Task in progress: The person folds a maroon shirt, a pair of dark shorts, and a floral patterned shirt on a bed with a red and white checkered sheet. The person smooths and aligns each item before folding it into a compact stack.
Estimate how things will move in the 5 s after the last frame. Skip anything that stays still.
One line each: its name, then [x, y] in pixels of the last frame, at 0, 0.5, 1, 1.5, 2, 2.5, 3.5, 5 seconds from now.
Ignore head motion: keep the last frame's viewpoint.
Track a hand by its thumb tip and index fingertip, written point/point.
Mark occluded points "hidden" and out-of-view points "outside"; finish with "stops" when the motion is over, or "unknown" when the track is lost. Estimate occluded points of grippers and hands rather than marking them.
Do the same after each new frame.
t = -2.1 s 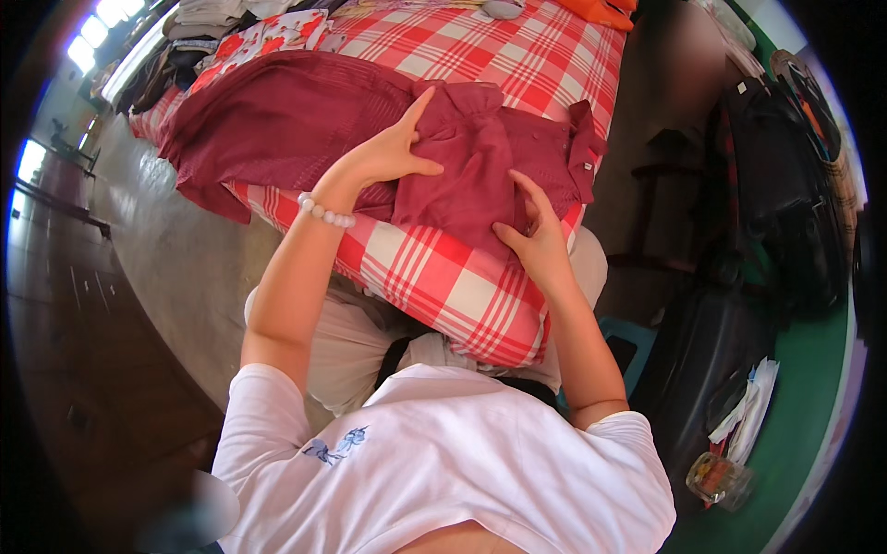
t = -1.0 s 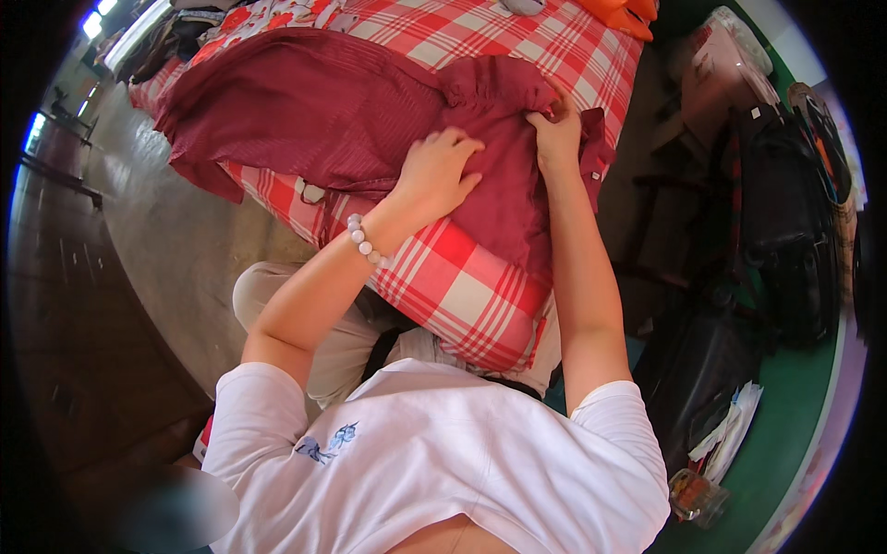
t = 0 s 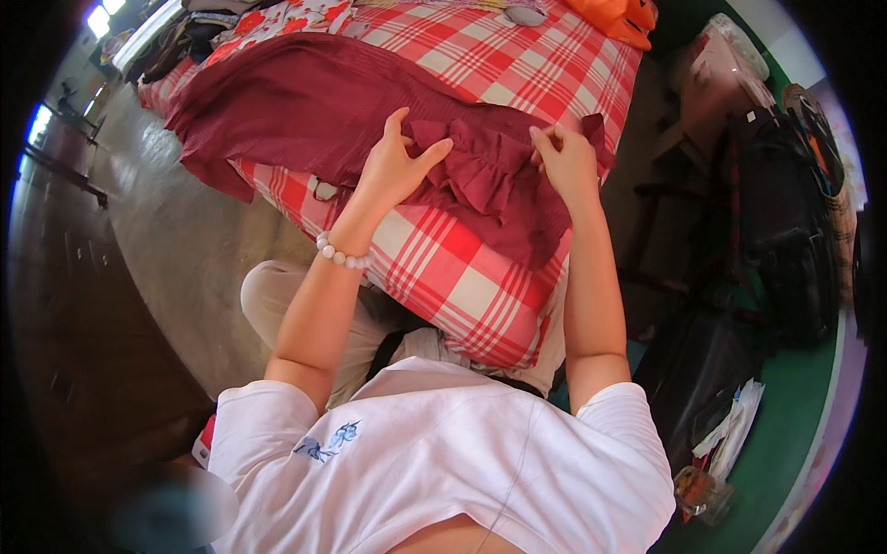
maroon ribbed garment: [377, 122] [388, 116] [397, 120] [409, 128] [404, 126] [437, 151] [349, 140] [328, 138]
left hand: [449, 149]/[402, 117] [459, 137]/[458, 100] [492, 205]/[482, 159] [516, 239]/[505, 163] [504, 250]/[513, 196] [576, 274]/[599, 227] [411, 199]/[416, 183] [386, 110]/[392, 74]
right hand: [531, 135]/[538, 140] [515, 156]/[532, 121] [498, 141]/[505, 135] [591, 122]/[601, 113] [564, 149]/[569, 149] [644, 165]/[647, 162] [445, 64]/[442, 66] [508, 159]/[518, 128]

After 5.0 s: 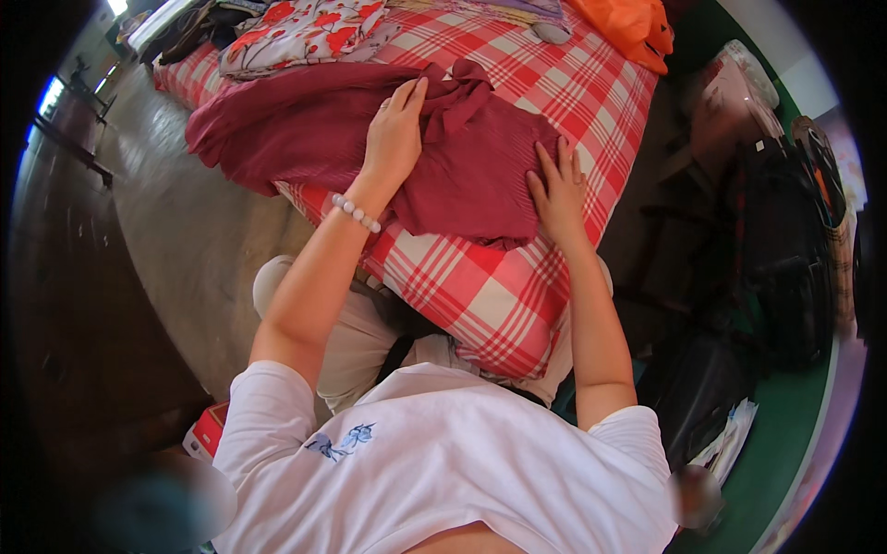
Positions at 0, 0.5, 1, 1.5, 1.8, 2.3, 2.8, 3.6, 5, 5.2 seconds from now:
maroon ribbed garment: [360, 138] [393, 143] [399, 144] [439, 163] [452, 173] [422, 173] [423, 163] [463, 180] [458, 171] [491, 186]
left hand: [415, 115]/[424, 80] [498, 245]/[517, 224] [509, 258]/[503, 221] [568, 260]/[566, 209] [563, 298]/[575, 248] [363, 108]/[368, 85] [389, 74]/[391, 63] [508, 133]/[529, 107] [551, 259]/[564, 216] [593, 290]/[607, 241]
right hand: [529, 174]/[540, 144] [571, 160]/[573, 152] [535, 118]/[533, 118] [583, 130]/[586, 124] [597, 166]/[599, 151] [488, 165]/[517, 144] [480, 155]/[493, 146] [484, 242]/[508, 187] [621, 171]/[620, 165] [659, 183]/[662, 179]

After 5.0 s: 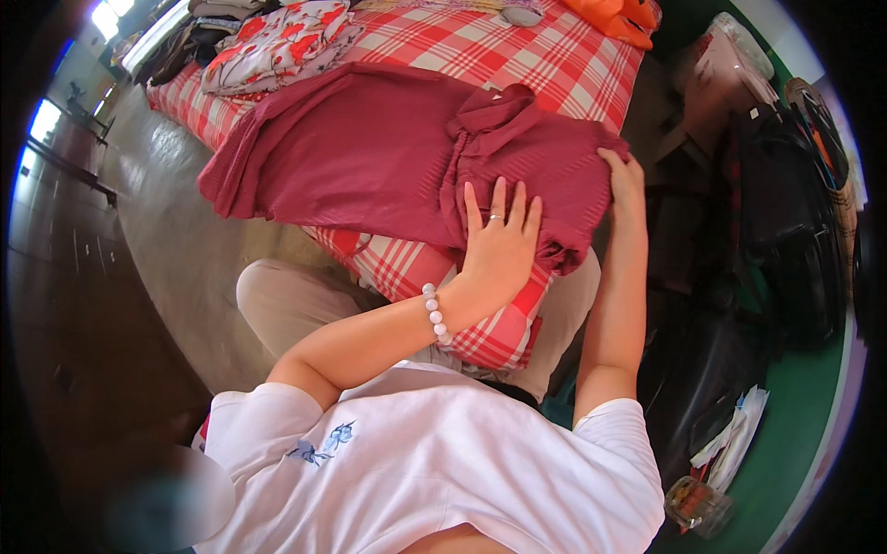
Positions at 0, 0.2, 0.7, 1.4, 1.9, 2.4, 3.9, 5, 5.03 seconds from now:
maroon ribbed garment: [413, 159] [442, 171] [457, 188] [388, 177] [389, 176] [384, 177] [411, 174] [436, 168] [436, 169]
left hand: [525, 244]/[535, 197] [574, 274]/[584, 220] [589, 286]/[577, 215] [414, 205]/[441, 207] [368, 210]/[367, 185] [296, 148]/[298, 114] [349, 110]/[344, 86] [479, 227]/[475, 168] [476, 230]/[476, 172]
right hand: [601, 147]/[601, 143] [643, 156]/[647, 152] [637, 104]/[645, 84] [499, 97]/[517, 63] [504, 160]/[532, 125] [521, 175]/[547, 132] [576, 143]/[593, 108] [556, 233]/[580, 200] [557, 234]/[582, 201]

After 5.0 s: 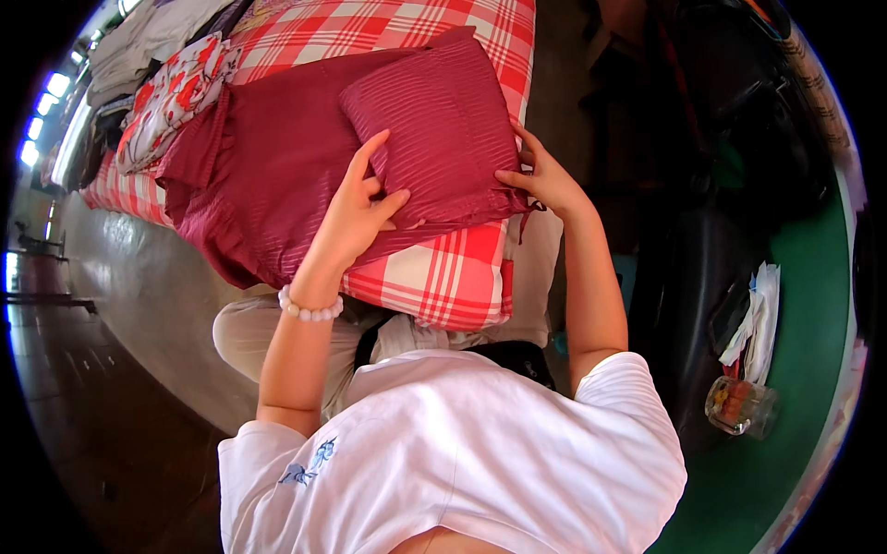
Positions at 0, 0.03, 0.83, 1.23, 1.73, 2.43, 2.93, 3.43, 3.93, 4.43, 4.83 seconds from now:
maroon ribbed garment: [346, 152] [347, 153] [330, 158] [355, 153] [359, 159] [342, 159] [340, 173] [340, 174] [362, 163] [395, 162] [383, 169]
left hand: [407, 194]/[384, 137] [405, 197]/[385, 141] [400, 201]/[395, 161] [447, 189]/[446, 148] [281, 88]/[281, 58] [175, 127]/[183, 108] [188, 169]/[191, 158] [201, 188]/[201, 166] [390, 89]/[401, 57] [437, 75]/[449, 64] [443, 81]/[447, 76]
right hand: [494, 170]/[511, 128] [496, 171]/[513, 129] [459, 70]/[480, 62] [514, 71]/[530, 69] [477, 56]/[477, 49] [489, 64]/[481, 60] [491, 69]/[482, 68] [476, 51]/[473, 51] [439, 57]/[432, 67] [603, 54]/[555, 47] [511, 37]/[478, 48]

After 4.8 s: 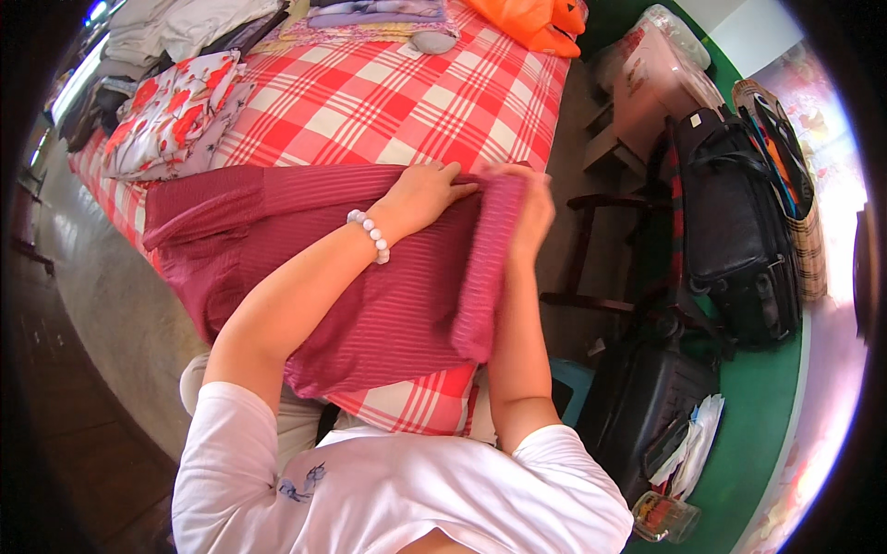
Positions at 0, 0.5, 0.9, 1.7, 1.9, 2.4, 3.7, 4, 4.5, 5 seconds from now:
maroon ribbed garment: [374, 277] [343, 271] [339, 267] [363, 252] [345, 262] [360, 259] [311, 294] [347, 252] [343, 244] [354, 225]
left hand: [453, 191]/[458, 184] [278, 173]/[284, 157] [211, 195]/[208, 169] [350, 278]/[361, 237] [480, 350]/[496, 310] [486, 317]/[497, 279] [339, 403]/[346, 356] [212, 280]/[212, 266] [223, 147]/[223, 149] [280, 164]/[282, 130]
right hand: [538, 175]/[502, 175] [429, 179]/[441, 165] [410, 177]/[425, 155] [521, 142]/[527, 137] [526, 165]/[523, 167] [534, 166]/[537, 154] [335, 174]/[350, 138] [477, 170]/[478, 178] [460, 125]/[477, 116] [473, 143]/[503, 137]

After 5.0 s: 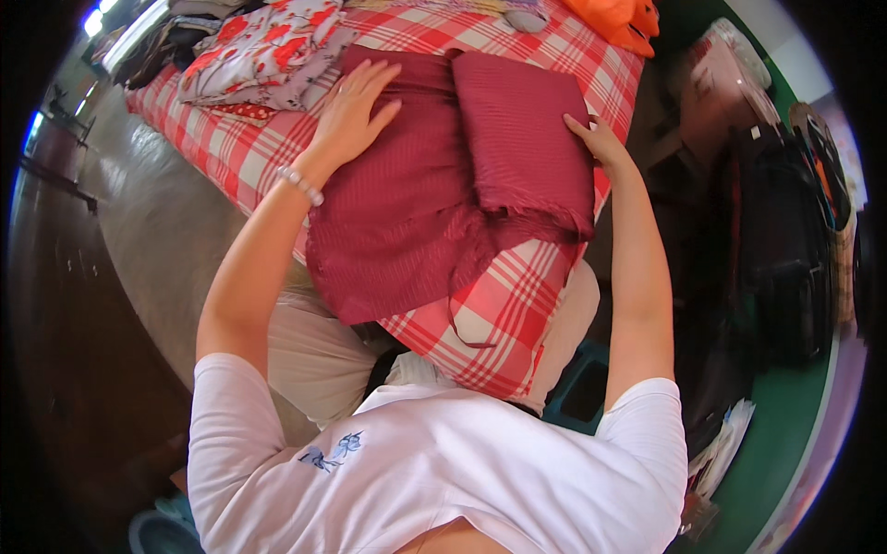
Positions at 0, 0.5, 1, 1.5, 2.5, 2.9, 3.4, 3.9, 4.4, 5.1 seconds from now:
maroon ribbed garment: [443, 173] [447, 165] [454, 172] [453, 153] [456, 140] [453, 142] [462, 141] [470, 145] [449, 140] [498, 150]
left hand: [381, 103]/[387, 72] [443, 279]/[456, 232] [373, 314]/[398, 270] [332, 240]/[347, 214] [348, 187]/[343, 178] [429, 211]/[456, 200] [425, 211]/[442, 187] [389, 217]/[413, 199] [496, 226]/[507, 187] [547, 235]/[543, 182]
right hand: [561, 116]/[585, 117] [566, 194]/[581, 179] [533, 255]/[539, 236] [524, 240]/[528, 222] [533, 204]/[538, 198] [530, 205]/[533, 194] [547, 229]/[553, 210] [593, 270]/[589, 254] [577, 136]/[586, 125] [625, 52]/[619, 31]

